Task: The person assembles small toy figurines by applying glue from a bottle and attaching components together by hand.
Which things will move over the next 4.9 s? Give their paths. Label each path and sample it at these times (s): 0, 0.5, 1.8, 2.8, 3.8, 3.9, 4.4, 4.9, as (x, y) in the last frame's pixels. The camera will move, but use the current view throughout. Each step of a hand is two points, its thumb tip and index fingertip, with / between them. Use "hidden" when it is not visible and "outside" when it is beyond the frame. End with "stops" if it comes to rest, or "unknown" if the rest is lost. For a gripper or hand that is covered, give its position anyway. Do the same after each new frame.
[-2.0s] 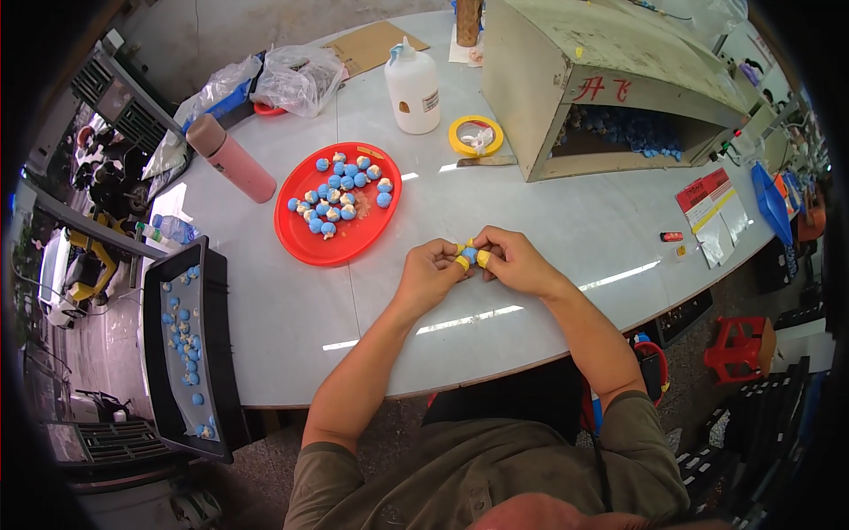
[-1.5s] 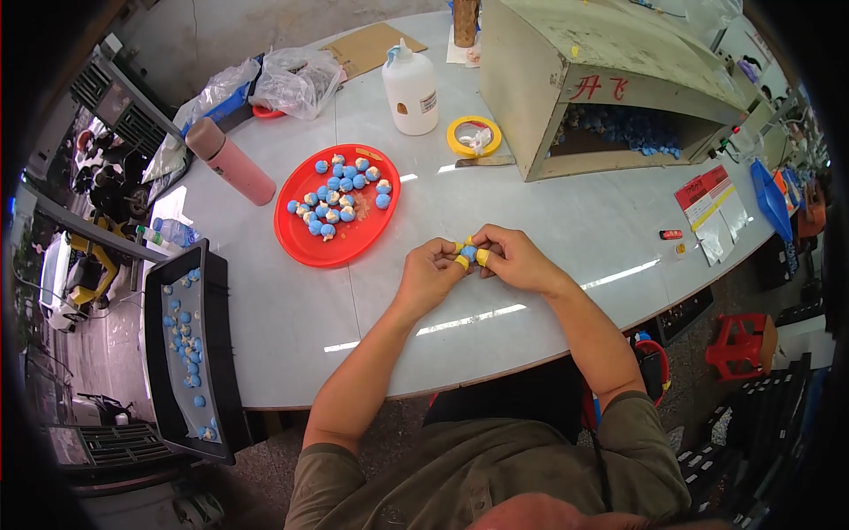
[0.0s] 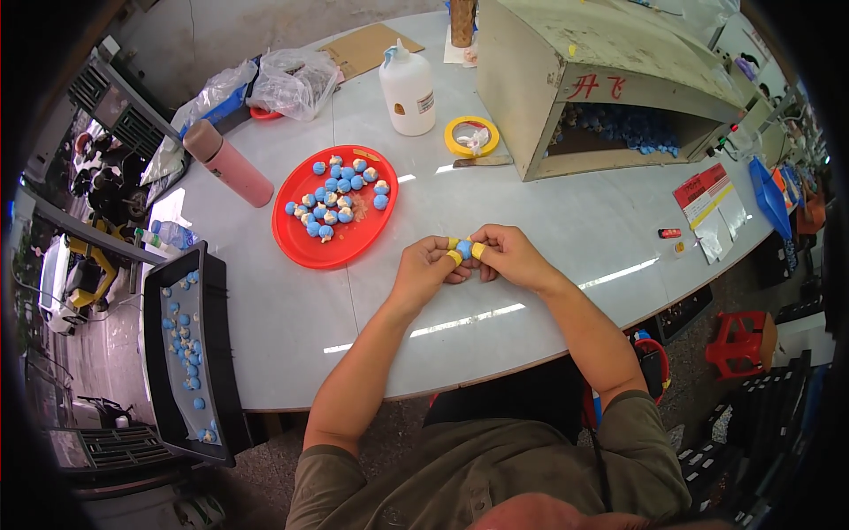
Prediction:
blue and white toy figurine: (463, 249) (464, 250) (464, 248) (465, 247) (463, 246) (463, 245) (458, 242) (412, 232)
left hand: (458, 249)/(461, 246) (458, 251)/(462, 248) (460, 251)/(462, 247) (459, 254)/(465, 248) (460, 249)/(463, 245) (460, 250)/(463, 246) (459, 244)/(459, 241) (361, 217)/(387, 208)
right hand: (475, 247)/(468, 248) (476, 251)/(471, 251) (476, 252)/(471, 249) (474, 249)/(472, 253) (473, 246)/(470, 249) (474, 247)/(470, 250) (472, 246)/(466, 245) (502, 214)/(495, 205)

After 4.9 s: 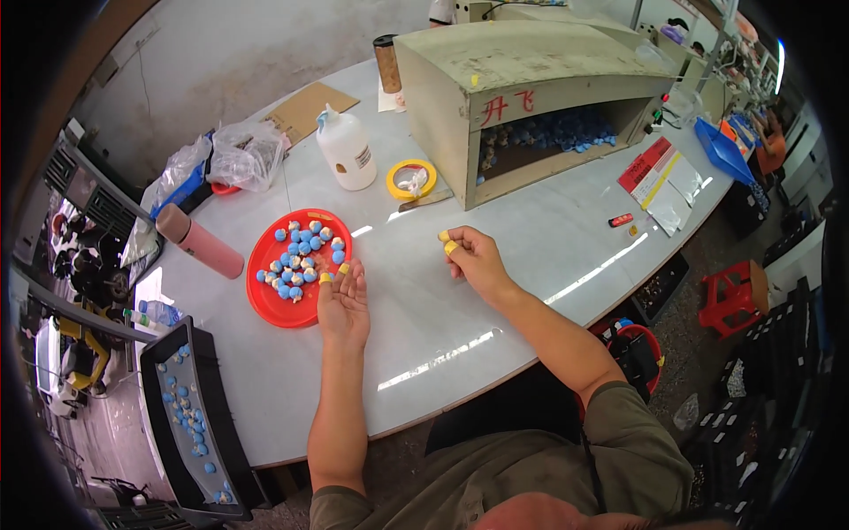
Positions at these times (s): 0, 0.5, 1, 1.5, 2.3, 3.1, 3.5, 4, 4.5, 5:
blue and white toy figurine: (371, 282) (331, 281) stops
blue and white toy figurine: hidden hidden (483, 210) (418, 290) (426, 291) (432, 300) stops
small translucent glue bottle: (633, 228) (633, 228) (633, 228) (633, 228) (561, 232) (466, 272) (465, 292) (463, 296) stops
left hand: (325, 275)/(347, 262) (360, 276)/(381, 269) (395, 278)/(407, 275) (411, 287)/(418, 282) (422, 290)/(427, 282) (427, 298)/(433, 289) (437, 304)/(441, 297) (435, 304)/(440, 296) (431, 300)/(436, 294) (429, 300)/(433, 293)
right hand: (451, 247)/(444, 240) (507, 170)/(510, 160) (481, 219)/(481, 199) (465, 296)/(465, 259) (553, 240)/(558, 229) (457, 277)/(454, 264) (455, 295)/(454, 282) (453, 298)/(452, 286) stops

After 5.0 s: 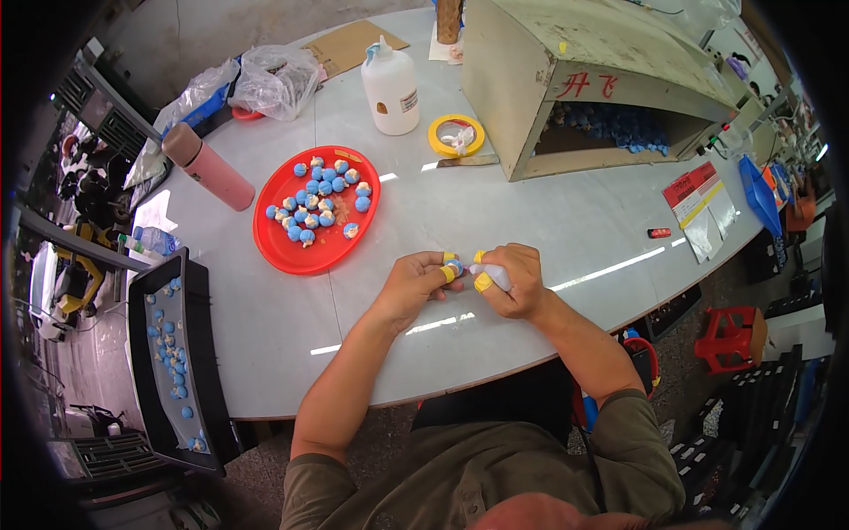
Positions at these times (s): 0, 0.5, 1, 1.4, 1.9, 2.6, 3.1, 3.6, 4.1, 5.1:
small translucent glue bottle: (492, 276) (492, 275) (493, 274) (495, 272) (497, 271) (655, 234) (670, 254) (664, 245) stops
left hand: (453, 268)/(458, 261) (455, 269)/(459, 261) (454, 267)/(459, 261) (456, 269)/(461, 263) (454, 266)/(459, 261) (446, 259)/(450, 252) (443, 261)/(446, 252) (448, 266)/(448, 255) (462, 258)/(459, 248) (449, 253)/(454, 244)
right hand: (481, 276)/(486, 264) (482, 274)/(486, 263) (481, 273)/(487, 264) (483, 273)/(488, 262) (485, 270)/(490, 259) (641, 233)/(648, 229) (664, 236)/(676, 236) (597, 145)/(599, 144) (587, 152)/(592, 141) (472, 253)/(470, 240)

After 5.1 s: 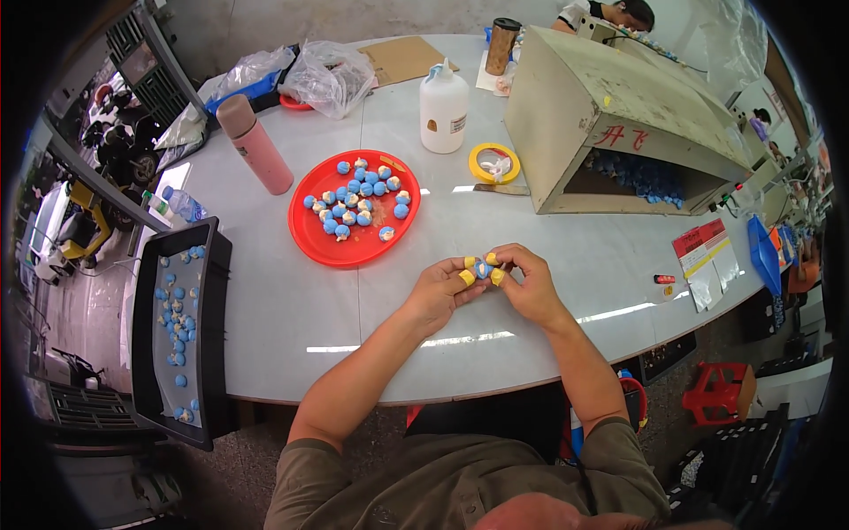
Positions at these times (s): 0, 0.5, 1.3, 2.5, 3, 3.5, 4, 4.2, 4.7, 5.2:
right hand: (496, 272)/(496, 260) (505, 276)/(495, 258) (483, 269)/(485, 271) (494, 259)/(501, 274) (494, 265)/(500, 277) (494, 265)/(500, 279) (493, 267)/(500, 279) (495, 267)/(500, 280) (487, 264)/(491, 279) (484, 264)/(482, 259)

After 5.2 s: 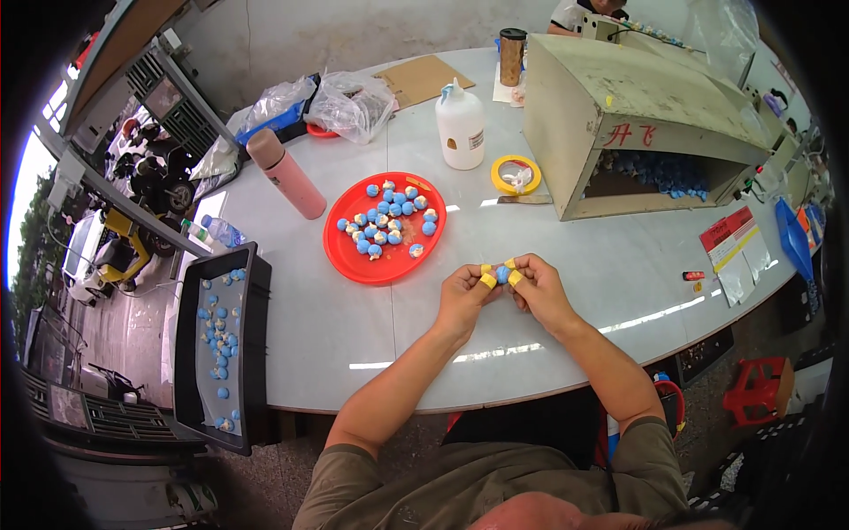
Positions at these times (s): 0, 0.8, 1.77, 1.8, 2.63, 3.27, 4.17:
left hand: (493, 270)/(495, 269) (499, 289)/(502, 281) (500, 286)/(503, 281) (500, 287)/(503, 281) (499, 284)/(501, 278) (499, 287)/(501, 284) (493, 269)/(498, 272)

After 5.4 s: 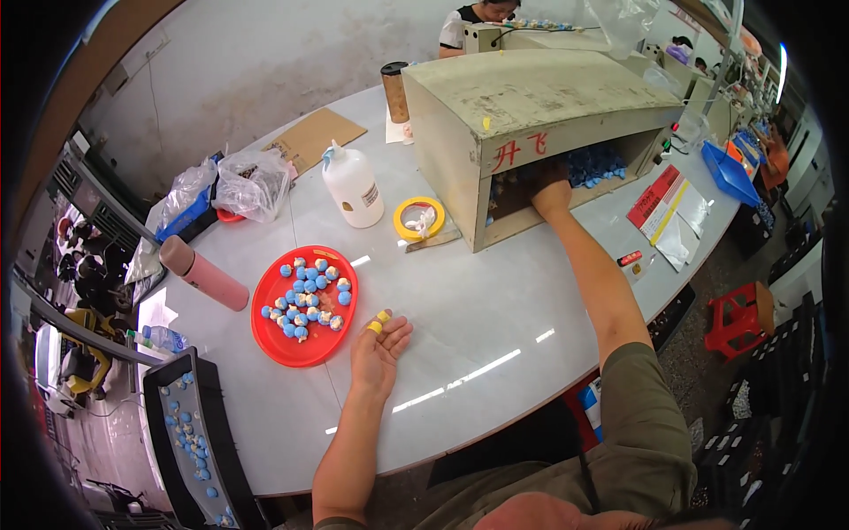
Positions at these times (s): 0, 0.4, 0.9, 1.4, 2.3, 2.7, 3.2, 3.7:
blue and white toy figurine: hidden (457, 307) (408, 328) (427, 335) (443, 344) (444, 346) (440, 342) (437, 342)
small translucent glue bottle: (637, 268) (637, 268) (637, 268) (633, 260) (469, 338) (465, 341) (465, 349) (465, 354)
left hand: (375, 321)/(390, 312) (428, 327)/(424, 317) (407, 327)/(408, 316) (430, 335)/(431, 325) (441, 347)/(444, 337) (442, 346)/(446, 339) (437, 344)/(441, 336) (434, 342)/(439, 335)
right hand: (533, 180)/(541, 159) (460, 314)/(469, 298) (515, 319)/(524, 295) (622, 255)/(635, 254) (463, 340)/(460, 325) (460, 341)/(459, 328) (459, 350)/(460, 338) (460, 354)/(460, 345)

